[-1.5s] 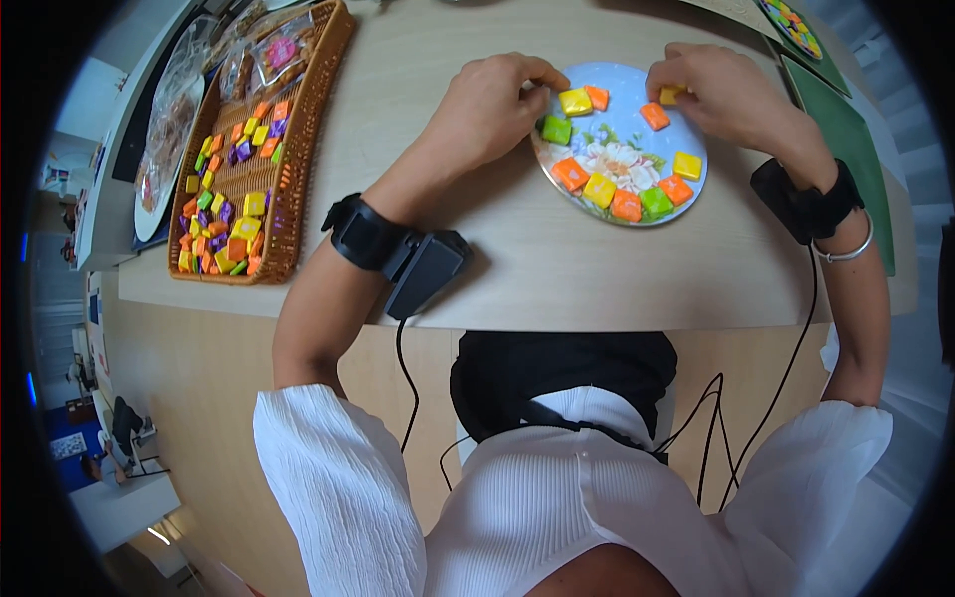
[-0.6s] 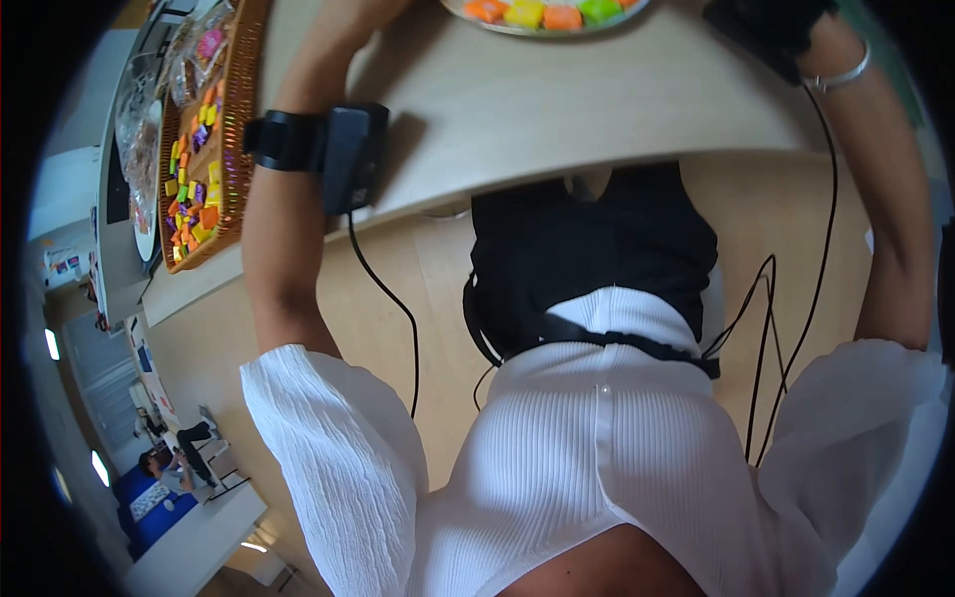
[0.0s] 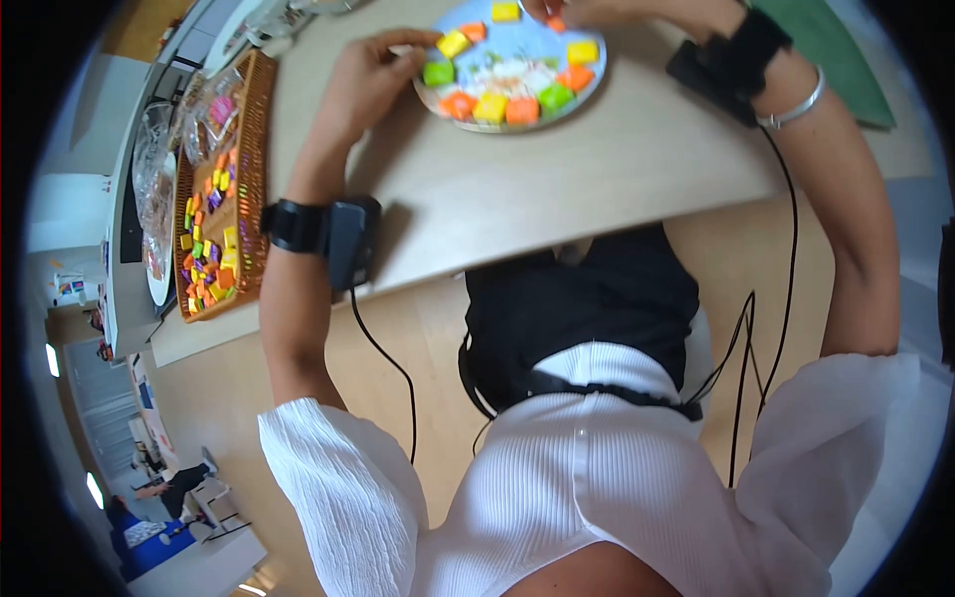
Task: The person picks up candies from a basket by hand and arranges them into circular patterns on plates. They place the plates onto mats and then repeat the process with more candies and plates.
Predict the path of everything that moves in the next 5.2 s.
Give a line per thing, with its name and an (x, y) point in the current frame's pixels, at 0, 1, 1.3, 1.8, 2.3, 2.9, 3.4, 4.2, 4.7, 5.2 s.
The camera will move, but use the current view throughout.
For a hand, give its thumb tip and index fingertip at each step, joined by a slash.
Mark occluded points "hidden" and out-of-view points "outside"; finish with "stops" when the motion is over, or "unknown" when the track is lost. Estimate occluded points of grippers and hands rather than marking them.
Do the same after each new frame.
light blue floral plate: (510, 63) (512, 69) (509, 68) (513, 80) (513, 80) (513, 80) (513, 80) (512, 95) (515, 103) (515, 103)
yellow square candy: (506, 12) (504, 11) (517, 15) (544, 41) (552, 42) (561, 43) (566, 51) (576, 103) stops
orange square candy: (557, 22) (561, 126) stops
yellow square candy: (452, 43) (452, 43) (452, 43) (452, 43) (452, 43) (452, 43) (452, 43) (452, 43) (487, 47) (482, 37)
left hand: (419, 56)/(431, 43) (417, 58)/(427, 35) (417, 57)/(432, 36) (467, 74)/(447, 62) (463, 78)/(458, 70) (437, 78)/(440, 64) (431, 80)/(440, 66) (400, 35)/(407, 19) (412, 37)/(415, 23) (418, 47)/(427, 33)
right hand: (559, 8)/outside (551, 6)/outside (539, 8)/(514, 10) (568, 26)/(542, 21) (579, 25)/(558, 24) (579, 32)/(556, 38) (579, 38)/(558, 48) (601, 38)/(588, 35) (508, 41)/(493, 40) (489, 29)/(481, 24)

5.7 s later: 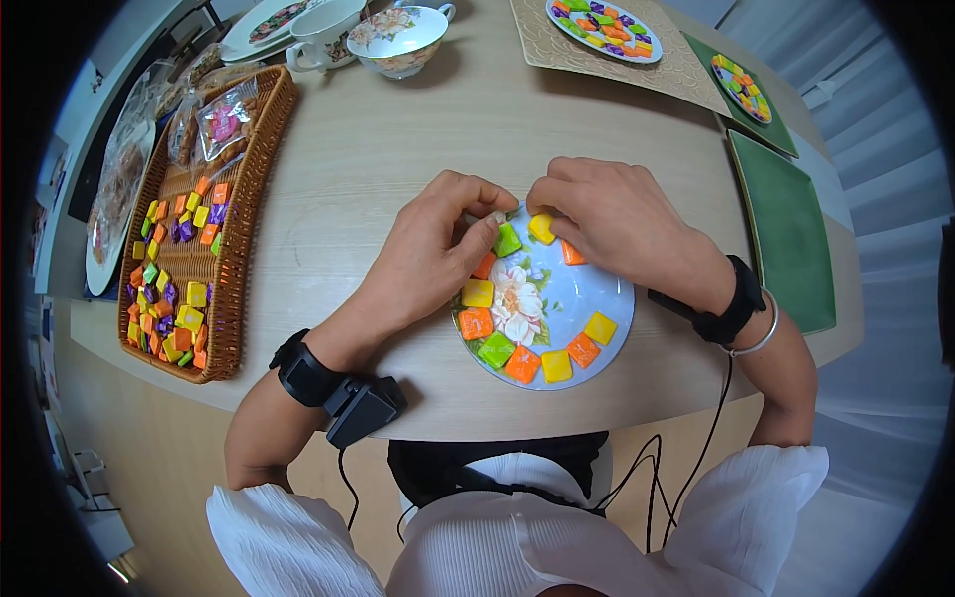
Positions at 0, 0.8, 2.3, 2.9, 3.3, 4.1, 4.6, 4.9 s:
orange square candy: (573, 252) (563, 228) stops
left hand: (491, 223)/(502, 208) (516, 257)/(523, 215) (495, 229)/(504, 215) (530, 252)/(546, 213) (541, 249)/(566, 216) (201, 237)/(197, 215) (200, 336)/(181, 272) (183, 321)/(176, 288)
right hand: (559, 219)/(549, 207) (574, 240)/(573, 216) (562, 402)/(557, 384) (515, 369)/(509, 348) (502, 364)/(495, 343) (491, 373)/(478, 352) (494, 385)/(479, 366) (498, 388)/(483, 370)

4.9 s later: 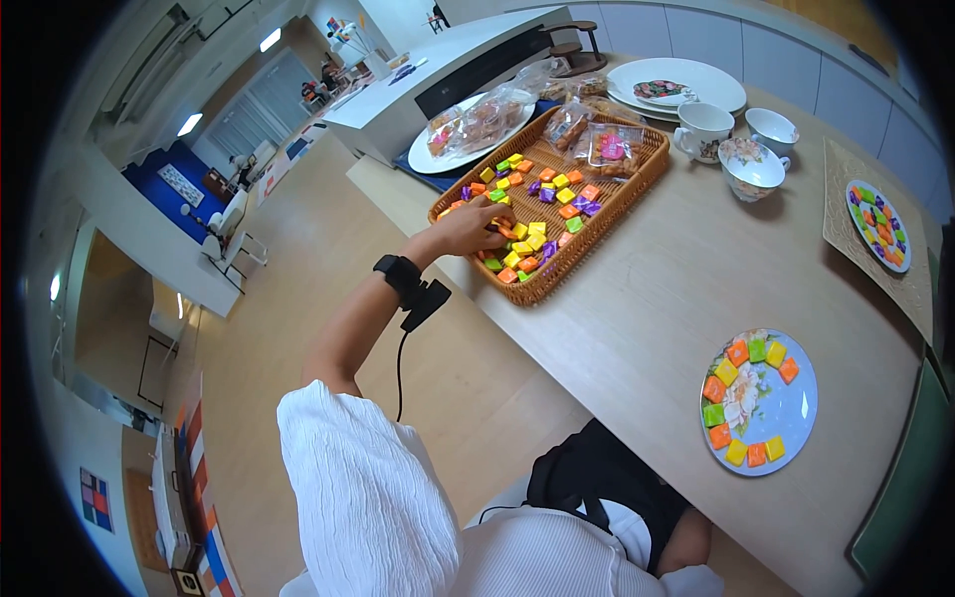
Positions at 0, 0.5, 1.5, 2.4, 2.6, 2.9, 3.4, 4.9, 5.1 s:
yellow square candy: hidden hidden hidden (798, 405) (794, 397) (793, 394) hidden (805, 372) (805, 372)
yellow square candy: hidden hidden hidden (769, 344) (762, 343) (756, 342) (761, 354) (801, 398) (801, 398)
purple square candy: hidden hidden (573, 152) (773, 312) (763, 316) (752, 315) (752, 338) (796, 427) (794, 433)
bunch of yellow and orange candies: (500, 225) (494, 182) (569, 184) (745, 339) (735, 340) (727, 342) (720, 363) (733, 360) (735, 359)
left hand: (504, 245)/(512, 222) (509, 187)/(505, 185) (597, 161)/(602, 168) (779, 327)/(786, 328) (765, 332)/(778, 328) (753, 338)/(772, 331) (751, 361)/(779, 352) (775, 337)/(789, 350) (774, 336)/(786, 355)
right hand: (658, 472)/(660, 451) (658, 481)/(659, 459) outside/(692, 581) (804, 420)/(799, 389) (801, 415)/(802, 387) (797, 406)/(797, 389) (776, 358)/(783, 347) (793, 441)/(801, 419) (790, 446)/(800, 427)

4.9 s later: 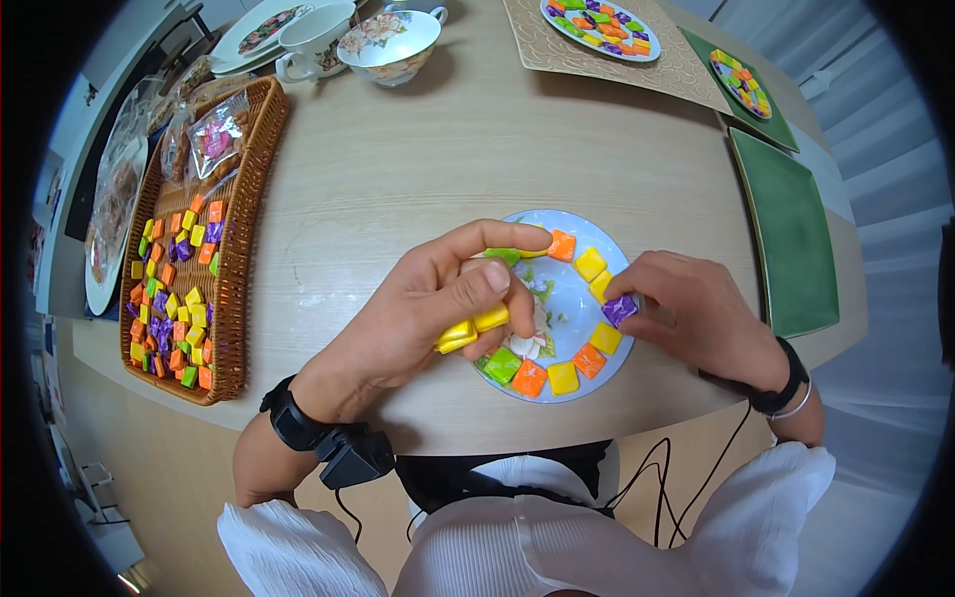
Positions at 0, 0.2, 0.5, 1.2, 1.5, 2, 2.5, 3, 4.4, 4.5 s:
yellow square candy: (601, 285) (601, 285) (601, 285) (601, 285) (601, 285) (601, 285) (610, 266) stops
left hand: (511, 264)/(548, 245) (509, 262)/(547, 257) (500, 255)/(539, 258) (493, 248)/(531, 260) (495, 251)/(533, 263) (499, 257)/(532, 267) stops
right hand: (626, 326)/(619, 298) (625, 328)/(623, 302) (631, 323)/(621, 304) (630, 323)/(623, 311) (626, 323)/(626, 309) (630, 327)/(623, 313) (627, 308)/(632, 301) (628, 335)/(610, 325) (636, 277)/(624, 262) (643, 275)/(625, 261)

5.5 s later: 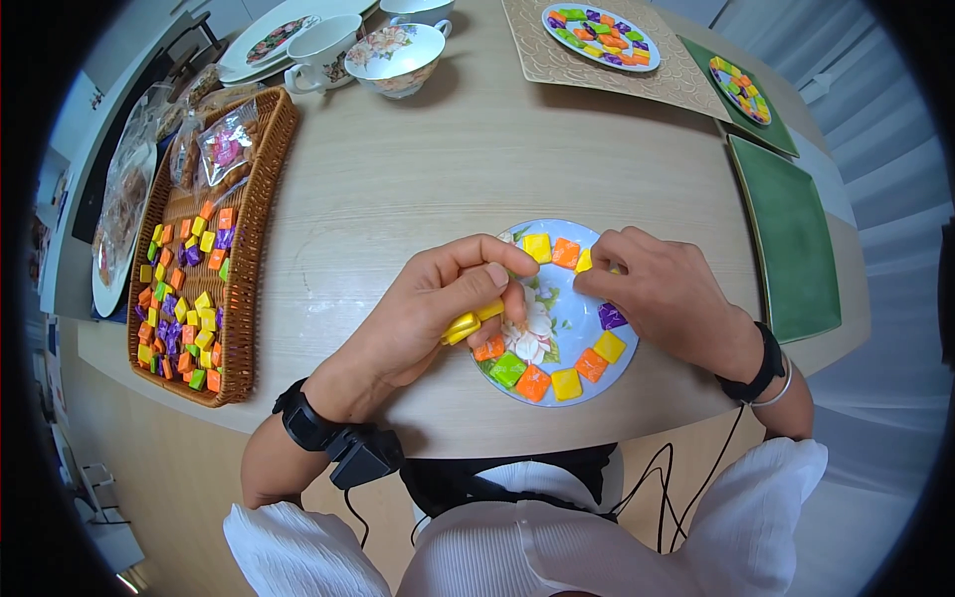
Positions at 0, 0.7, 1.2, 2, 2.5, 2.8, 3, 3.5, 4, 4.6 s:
bunch of yellow and orange candies: hidden (444, 289) (442, 253) (454, 266) (452, 266) (453, 266) (454, 267) (455, 266) (491, 286) (579, 311)
right hand: (614, 293)/(594, 284) (626, 292)/(605, 280) (643, 319)/(615, 312) (625, 365)/(603, 347) (625, 370)/(616, 351) (612, 379)/(606, 358) (625, 371)/(629, 350) (635, 362)/(645, 344) (683, 388)/(679, 361) (677, 371)/(676, 351)

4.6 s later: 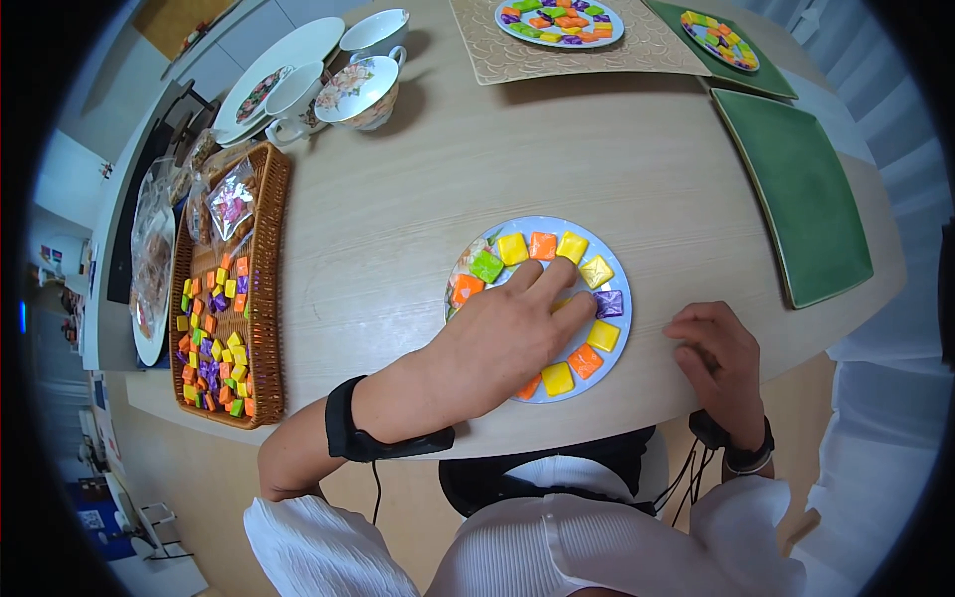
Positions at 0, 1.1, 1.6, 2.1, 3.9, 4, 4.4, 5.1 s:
left hand: (543, 343)/(579, 306) (509, 334)/(541, 275) (513, 341)/(548, 280) (544, 340)/(575, 295) (515, 316)/(528, 283) (522, 326)/(536, 287) (538, 344)/(571, 288) (538, 347)/(570, 293)

